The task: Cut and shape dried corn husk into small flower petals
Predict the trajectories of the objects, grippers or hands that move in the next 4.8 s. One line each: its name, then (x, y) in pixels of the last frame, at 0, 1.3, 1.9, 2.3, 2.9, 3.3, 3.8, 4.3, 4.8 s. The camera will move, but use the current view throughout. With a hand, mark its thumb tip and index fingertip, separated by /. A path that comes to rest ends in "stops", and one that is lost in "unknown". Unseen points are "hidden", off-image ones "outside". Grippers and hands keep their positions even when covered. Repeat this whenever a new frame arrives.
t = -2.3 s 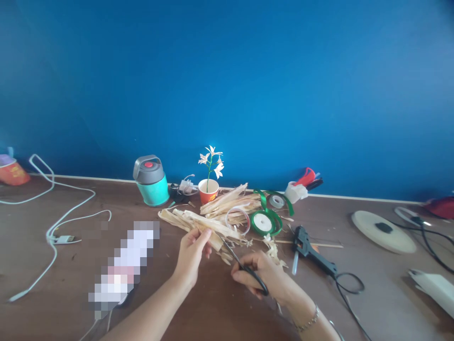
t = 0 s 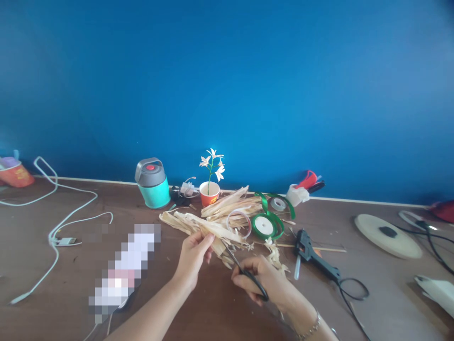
left hand: (216, 233)/(212, 246) (215, 232)/(211, 246) (214, 231)/(212, 246) (215, 232)/(215, 245) (214, 232)/(212, 242) (207, 229)/(204, 236) (210, 231)/(207, 238) stops
right hand: (231, 281)/(234, 285) (231, 280)/(234, 283) (233, 282)/(235, 287) (233, 285)/(236, 290) (234, 291)/(234, 292) (233, 292)/(232, 293) (232, 289)/(233, 290) (234, 288)/(234, 290) (236, 285)/(236, 290)

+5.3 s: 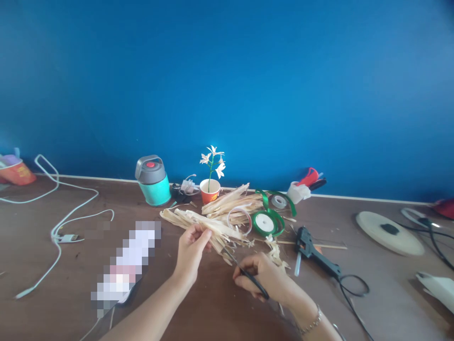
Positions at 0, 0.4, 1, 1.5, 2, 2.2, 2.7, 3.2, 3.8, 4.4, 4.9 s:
black-handled scissors: (243, 270) (243, 269) (243, 267) (243, 267) (243, 267) (243, 265) (253, 250) (247, 251) (248, 270) stops
small piece of dried corn husk: (213, 238) (212, 237) (212, 235) (213, 236) (215, 237) (212, 235) (228, 250) (223, 249) (212, 239) (214, 244) (214, 245)
left hand: (212, 229)/(208, 236) (213, 230)/(209, 235) (216, 231)/(212, 233) (217, 231)/(215, 234) (217, 231)/(215, 239) (212, 228)/(210, 237) (232, 245)/(229, 251) (225, 238)/(224, 244) (215, 229)/(212, 233) (219, 235)/(216, 240) (220, 236)/(217, 240)
right hand: (237, 281)/(236, 284) (237, 279)/(236, 281) (235, 278)/(236, 279) (234, 278)/(236, 279) (235, 278)/(236, 279) (233, 276)/(236, 276) (237, 254)/(241, 242) (234, 257)/(234, 251) (240, 281)/(238, 283) (240, 285)/(239, 289) (240, 285)/(240, 290)

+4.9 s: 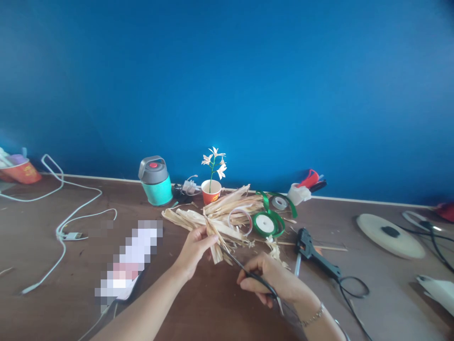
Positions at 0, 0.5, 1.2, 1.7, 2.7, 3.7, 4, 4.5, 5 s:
black-handled scissors: (248, 273) (246, 274) (238, 269) (239, 267) stops
left hand: (221, 236)/(218, 240) (215, 228)/(212, 237) stops
right hand: (240, 285)/(240, 289) (239, 288)/(237, 285) (227, 281)/(230, 282) (227, 279)/(229, 279) (227, 274)/(230, 277) stops

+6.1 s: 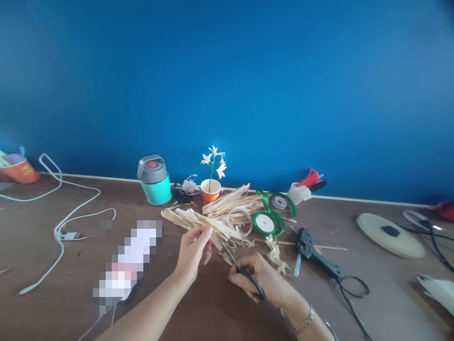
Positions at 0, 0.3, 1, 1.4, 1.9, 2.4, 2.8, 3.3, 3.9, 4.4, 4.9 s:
right hand: (228, 278)/(232, 282) (228, 280)/(232, 283) (231, 283)/(234, 288) (231, 282)/(233, 286) (234, 287)/(235, 292) (233, 288)/(232, 287) (232, 288)/(231, 288) (233, 288)/(232, 289) stops

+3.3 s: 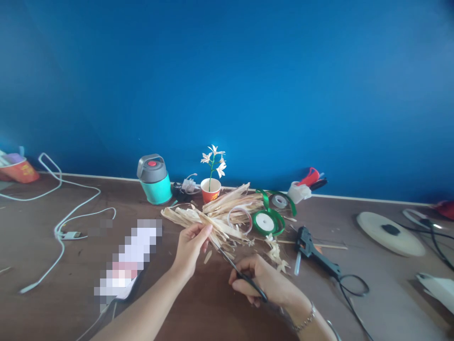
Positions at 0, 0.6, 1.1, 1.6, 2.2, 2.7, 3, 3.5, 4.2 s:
right hand: (232, 286)/(232, 287) (234, 285)/(234, 287) (234, 285)/(233, 286) (235, 285)/(234, 288) (236, 281)/(234, 283) (235, 278)/(235, 280) stops

